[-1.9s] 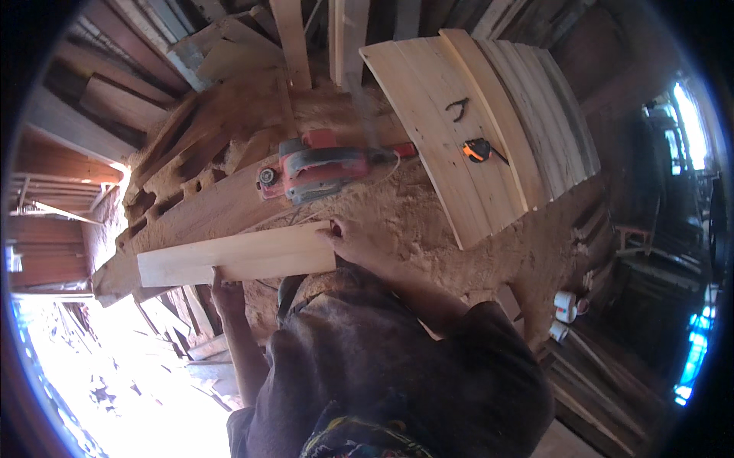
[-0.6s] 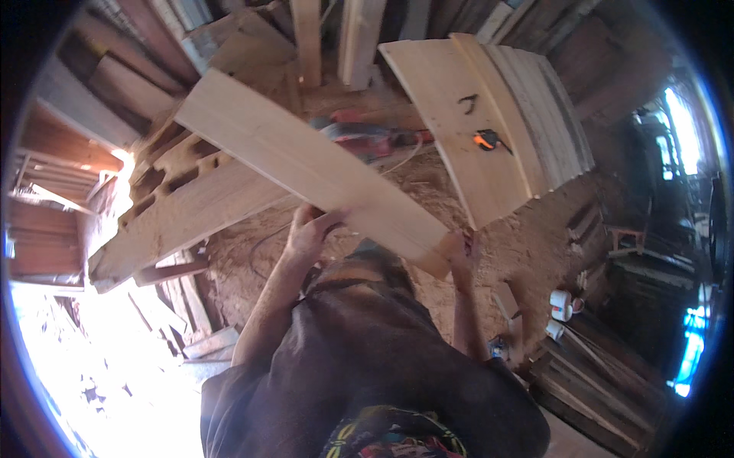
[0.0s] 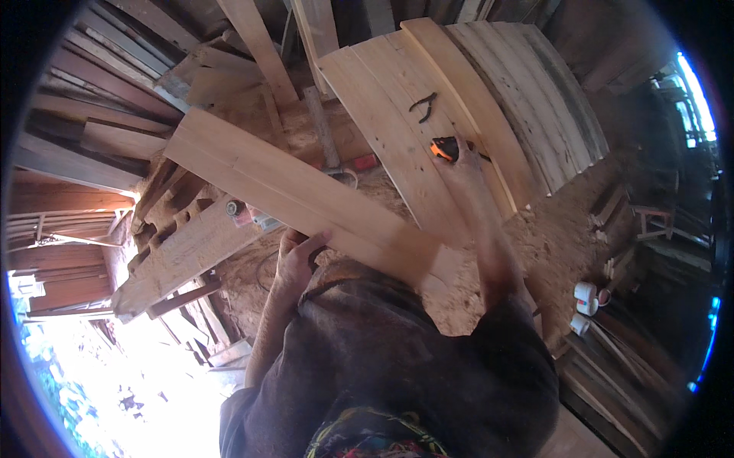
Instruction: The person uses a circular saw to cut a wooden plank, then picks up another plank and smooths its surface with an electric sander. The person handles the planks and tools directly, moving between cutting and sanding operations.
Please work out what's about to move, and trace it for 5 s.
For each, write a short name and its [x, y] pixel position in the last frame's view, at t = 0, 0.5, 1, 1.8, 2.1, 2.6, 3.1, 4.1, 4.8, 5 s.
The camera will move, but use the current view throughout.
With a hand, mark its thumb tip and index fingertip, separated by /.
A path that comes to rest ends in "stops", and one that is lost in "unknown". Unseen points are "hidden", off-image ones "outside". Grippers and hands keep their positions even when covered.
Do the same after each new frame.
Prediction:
pale planed wooden board: [310, 198] [369, 162] [385, 158] [421, 133] [444, 141] [448, 138] [477, 117] [463, 116] stops
orange and black tape measure: [445, 149] [465, 138] [519, 107] [531, 182] [512, 252] [509, 245] [542, 209] [447, 148] stops
left hand: [324, 233]/[323, 217] [368, 208]/[365, 191] [374, 198]/[367, 181] [408, 161]/[404, 154] [419, 146]/[411, 151] [422, 144]/[408, 138] [458, 121]/[449, 113] [470, 257]/[488, 226] outside outside
right hand: [432, 158]/[458, 136] [457, 134]/[460, 131] [506, 100]/[493, 103] [519, 188]/[514, 185] [504, 250]/[495, 258] [506, 244]/[491, 250] [534, 211]/[526, 223] [440, 189]/[470, 170] [336, 281]/[346, 258] [314, 279]/[319, 257]

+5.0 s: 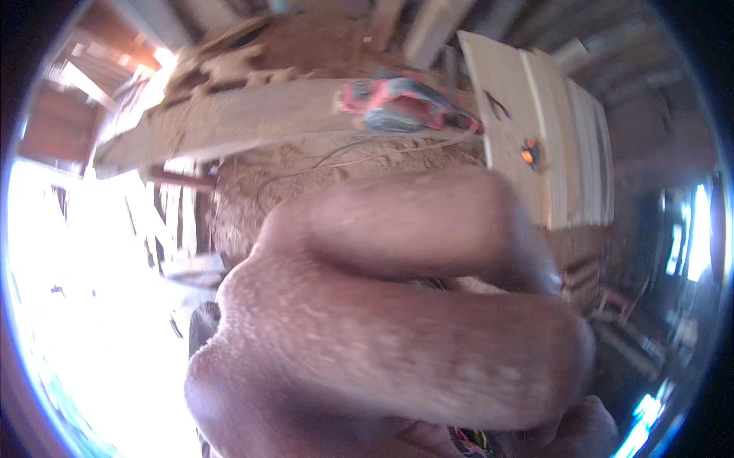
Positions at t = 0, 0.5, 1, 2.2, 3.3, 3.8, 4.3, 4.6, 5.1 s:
left hand: outside [284, 234]/[273, 228] [357, 260]/[359, 259] [261, 292]/[263, 290] [217, 285]/[224, 282] [233, 282]/[242, 284] [257, 265]/[258, 274] [250, 269]/[251, 274] [247, 272]/[248, 276]
right hand: [380, 202]/[394, 184] [318, 179]/[313, 165] [257, 172]/[254, 166] [232, 194]/[240, 190] [215, 210]/[222, 205] [208, 229]/[215, 224] [200, 205]/[202, 199] [200, 197]/[194, 192] [210, 196]/[197, 191]

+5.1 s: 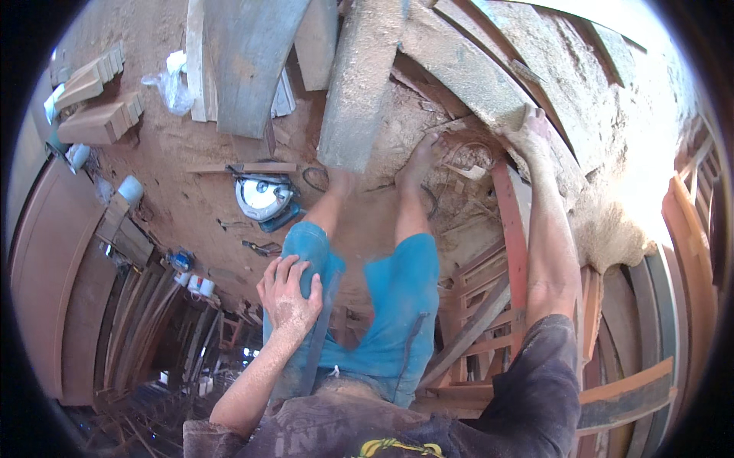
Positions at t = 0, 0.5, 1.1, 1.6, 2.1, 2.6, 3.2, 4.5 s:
dark paint-speckled plank: [482, 87] [485, 93] [486, 102] [470, 197] [383, 198] [419, 206] [560, 92] [460, 45]
thick weathered grey plank: [259, 57] [259, 57] [259, 57] [259, 57] [259, 57] [259, 57] [259, 57] [353, 16]
left hand: [313, 281]/[303, 266] [316, 277]/[308, 263] [325, 282]/[317, 268] [329, 278]/[323, 267] [326, 269]/[320, 257] [327, 268]/[322, 257] [326, 271]/[320, 260] [343, 135]/[309, 108]
right hand: [498, 132]/[529, 101] [513, 150]/[533, 102] [522, 205]/[554, 140] [519, 248]/[492, 218] [372, 148]/[355, 146] [434, 233]/[422, 217] [547, 186]/[596, 158] [396, 282]/[406, 274]

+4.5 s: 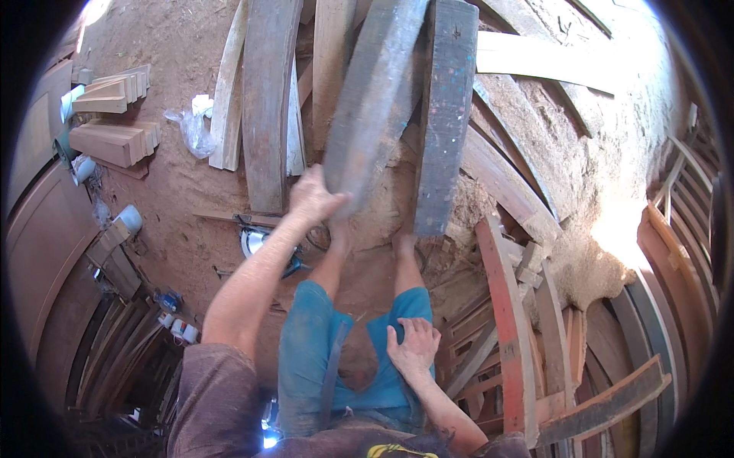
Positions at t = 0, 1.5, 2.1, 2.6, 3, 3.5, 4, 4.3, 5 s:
thick weathered grey plank: [373, 97] [428, 175] [555, 268] outside outside outside outside outside [509, 457]
left hand: [350, 198]/[319, 172] [376, 267]/[372, 232] [463, 208]/[442, 184] [310, 432]/[335, 372] [354, 453]/[354, 409] outside/[400, 447] outside/[423, 432] [436, 444]/[439, 429] [411, 455]/[412, 425]
right hand: [393, 329]/[402, 322] [382, 327]/[393, 321] [414, 329]/[413, 322] [420, 355]/[412, 344] [405, 414]/[386, 382] outside outside outside [414, 442]/[427, 420]

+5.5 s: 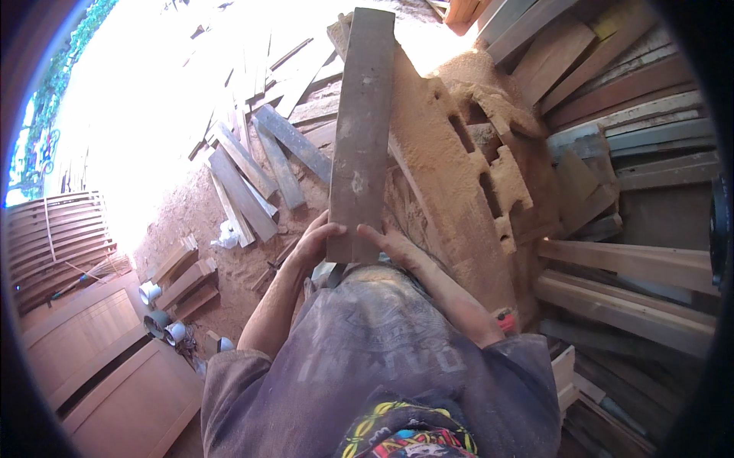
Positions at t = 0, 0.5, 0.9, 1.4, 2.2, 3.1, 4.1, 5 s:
thick weathered grey plank: [362, 137] [377, 171] [376, 181] [398, 194] [442, 187] [428, 174] [413, 156] [440, 188]
left hand: [345, 226]/[349, 211] [365, 251]/[374, 235] [364, 272]/[377, 242] [396, 276]/[402, 247] [452, 290]/[441, 269] [425, 183]/[426, 134] [361, 114]/[374, 76] [383, 144]/[362, 111]
right hand: [360, 229]/[365, 218] [384, 247]/[391, 243] [406, 255]/[397, 249] [433, 278]/[435, 255] [490, 274]/[490, 272] [481, 294]/[495, 289] [459, 295]/[493, 293] [475, 298]/[509, 278]

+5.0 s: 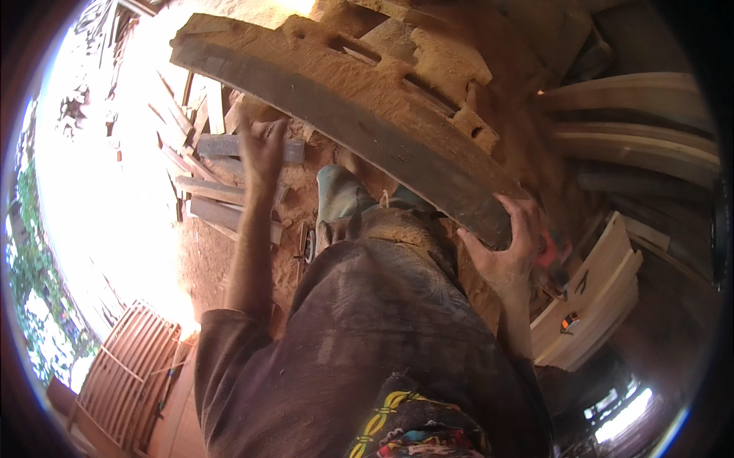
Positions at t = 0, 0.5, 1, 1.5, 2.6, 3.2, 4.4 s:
thick weathered grey plank: [358, 132] [365, 176] [337, 216] [330, 209] [368, 157] [364, 170] [366, 124]
left hand: [284, 120]/[247, 104] [383, 217]/[406, 181] [358, 235]/[379, 198] [337, 238]/[378, 212] [396, 239]/[375, 207] [386, 251]/[381, 232] [393, 245]/[384, 224]
right hand: [467, 231]/[497, 194] [439, 270]/[467, 232] [391, 330]/[382, 262] [348, 290]/[324, 219] [418, 203]/[433, 161] [411, 203]/[416, 179] [410, 210]/[405, 198]

